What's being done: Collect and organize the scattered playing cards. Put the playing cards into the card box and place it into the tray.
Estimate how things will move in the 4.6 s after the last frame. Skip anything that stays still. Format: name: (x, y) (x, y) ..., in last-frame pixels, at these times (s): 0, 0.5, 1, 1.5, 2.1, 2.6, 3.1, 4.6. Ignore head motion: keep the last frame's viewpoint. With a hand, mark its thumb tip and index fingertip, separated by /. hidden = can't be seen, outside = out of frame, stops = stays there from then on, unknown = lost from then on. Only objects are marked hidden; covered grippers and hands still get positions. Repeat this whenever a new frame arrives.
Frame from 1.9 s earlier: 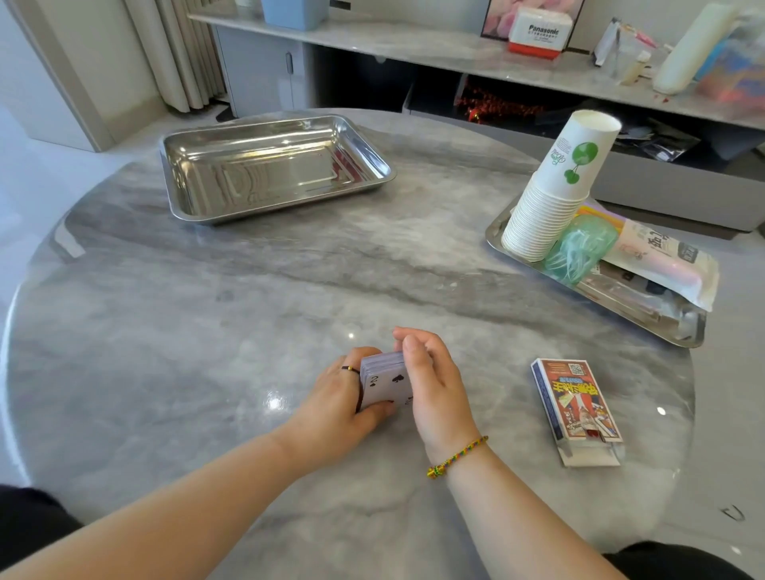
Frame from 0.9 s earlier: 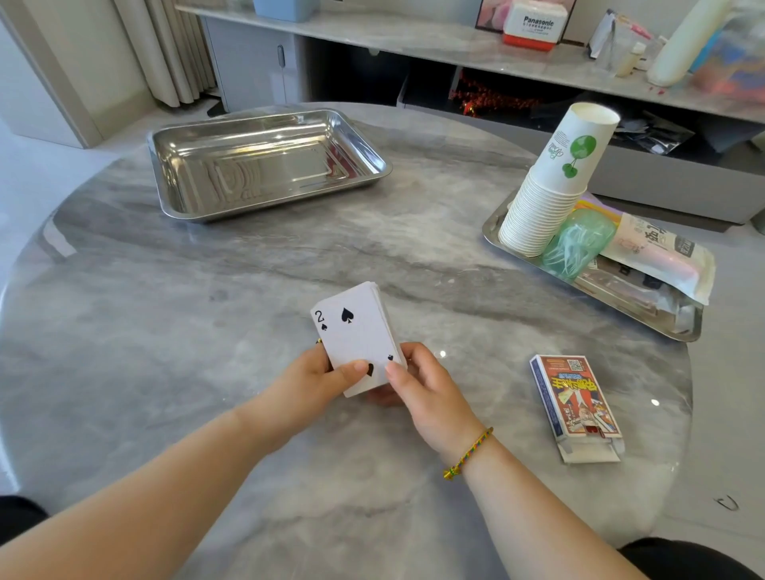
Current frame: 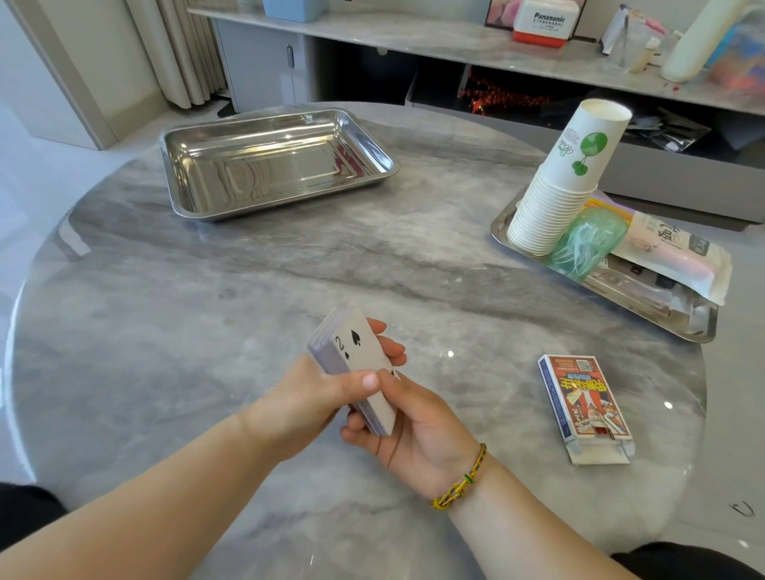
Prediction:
deck of playing cards: (356, 368) (359, 371) (383, 370) (456, 378) (658, 395) (643, 378) (464, 360) (433, 360)
colorful card box: (585, 405) (585, 405) (585, 405) (585, 405) (585, 405) (536, 401) (380, 404) (372, 360)
left hand: (382, 399)/(390, 328) (403, 432)/(386, 340) (427, 439)/(409, 340) (523, 481)/(463, 335) (552, 423)/(600, 336) (518, 410)/(542, 353) (395, 442)/(400, 345) (407, 402)/(403, 310)
right hand: (387, 382)/(340, 371) (382, 379)/(338, 367) (355, 440)/(378, 372) (423, 430)/(442, 360) (625, 435)/(652, 397) (609, 409)/(646, 380) (456, 405)/(486, 361) (422, 388)/(448, 344)

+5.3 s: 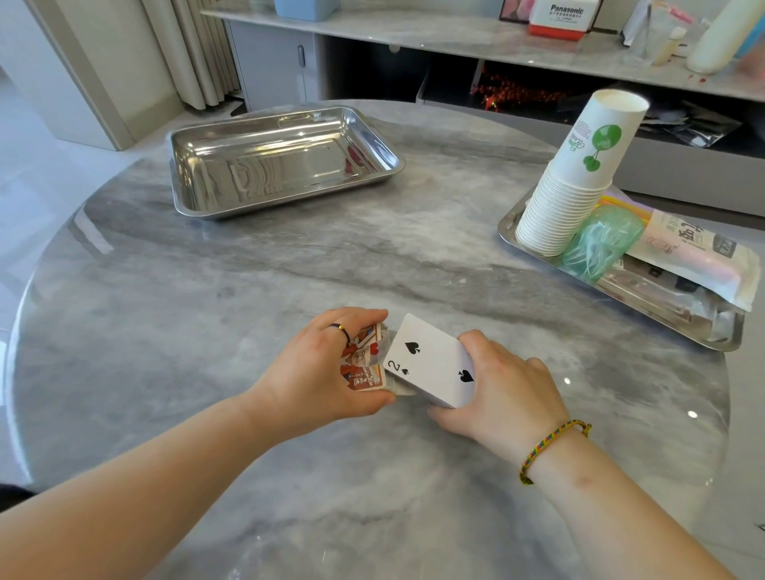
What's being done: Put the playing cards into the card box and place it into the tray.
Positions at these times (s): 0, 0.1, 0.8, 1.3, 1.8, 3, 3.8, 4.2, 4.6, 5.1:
deck of playing cards: (430, 361) (431, 363) (420, 379) (418, 393) (423, 397) (414, 399) (436, 338) (419, 329) (401, 332) (391, 335)
colorful card box: (363, 359) (364, 361) (356, 373) (356, 387) (361, 396) (365, 401) (380, 378) (402, 366) (392, 361) (392, 359)
left hand: (400, 398)/(396, 301) (404, 402)/(395, 304) (393, 413)/(403, 312) (376, 422)/(387, 345) (396, 422)/(410, 333) (394, 429)/(410, 338) (403, 390)/(403, 338) (388, 368)/(399, 350) (379, 371)/(391, 352) (391, 369)/(391, 341)
right hand: (421, 388)/(449, 342) (426, 384)/(449, 336) (441, 461)/(447, 395) (424, 412)/(425, 362) (420, 414)/(419, 355) (389, 426)/(406, 360) (443, 336)/(450, 312) (437, 330)/(415, 301) (387, 373)/(388, 312) (387, 377)/(391, 315)

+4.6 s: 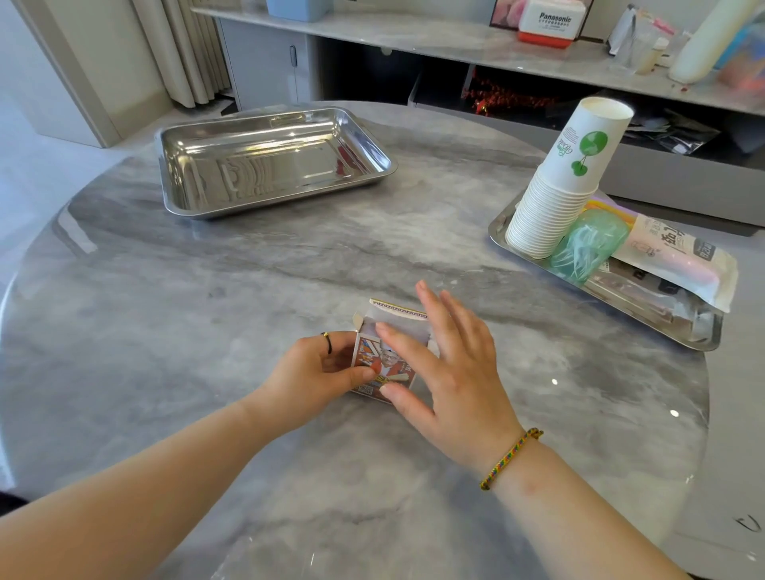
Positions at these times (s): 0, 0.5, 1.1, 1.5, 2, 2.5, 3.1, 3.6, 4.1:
colorful card box: (385, 361) (385, 359) (388, 363) (388, 363) (388, 365) (387, 364) (389, 360) (390, 377) (379, 362)
left hand: (372, 371)/(384, 352) (384, 369)/(384, 341) (381, 366)/(390, 323) (366, 347)/(370, 321) (377, 344)/(385, 307) (396, 360)/(391, 294) (406, 395)/(392, 293) (414, 395)/(406, 318) (409, 391)/(389, 301)
right hand: (380, 373)/(381, 313) (381, 377)/(385, 315) (412, 357)/(414, 349) (408, 337)/(413, 332) (411, 337)/(407, 332) (403, 339)/(405, 331) (410, 342)/(422, 348) (399, 366)/(420, 377) (395, 366)/(378, 331)

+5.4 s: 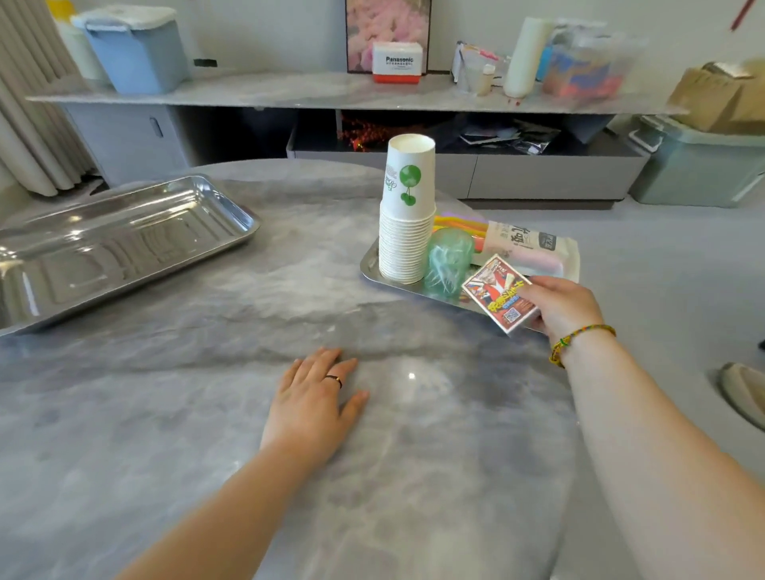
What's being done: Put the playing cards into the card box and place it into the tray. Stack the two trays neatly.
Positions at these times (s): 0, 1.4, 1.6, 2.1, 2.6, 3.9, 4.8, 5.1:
colorful card box: (502, 293) (158, 234) stops
small steel tray with cups and straws: (466, 279) (448, 294) (427, 304) (346, 339) (308, 344) (118, 238) (126, 257) (128, 255)
left hand: (361, 392)/(355, 339) (320, 295)/(325, 275) (313, 278)/(312, 265) (219, 294)/(244, 302) (206, 371)/(198, 320) outside (44, 252)/outside (39, 257)/(4, 257)
right hand: (514, 291)/(509, 279) (546, 316)/(539, 294) (524, 317)/(523, 289) (457, 335)/(461, 289) (407, 288)/(405, 291) (212, 201)/(196, 183) (211, 223)/(202, 199) (214, 217)/(217, 211)

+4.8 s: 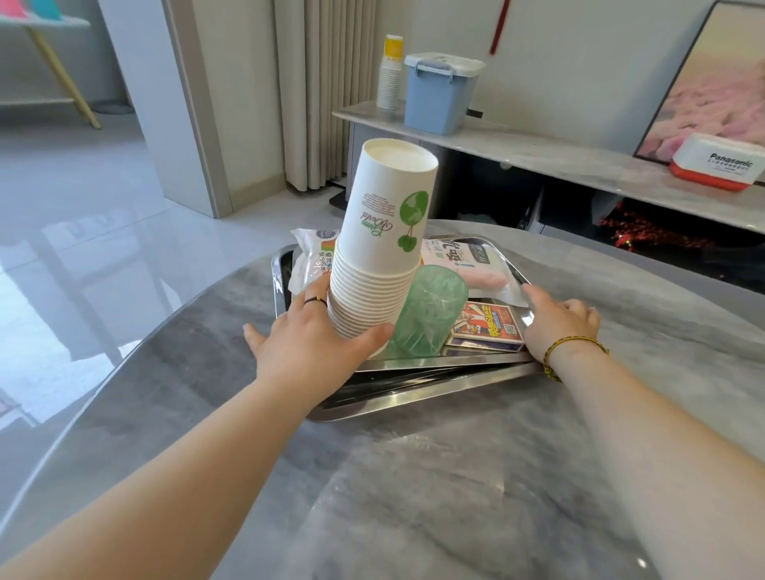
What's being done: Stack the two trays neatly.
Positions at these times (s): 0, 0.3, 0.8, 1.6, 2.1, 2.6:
small steel tray with cups and straws: (412, 321) (412, 317) (412, 328) (391, 353) (312, 372) (286, 365)
large steel tray: (406, 335) (406, 335) (406, 335) (385, 336) (304, 357) (280, 349)
left hand: (388, 316)/(335, 265) (380, 319)/(332, 294) (298, 311)/(318, 280) (277, 396)/(230, 346) (184, 465)/(120, 388) (215, 441)/(144, 381)
right hand: (531, 323)/(520, 285) (532, 314)/(524, 301) (514, 321)/(521, 311) (458, 372)/(498, 350) (357, 408)/(410, 361) (357, 379)/(397, 335)

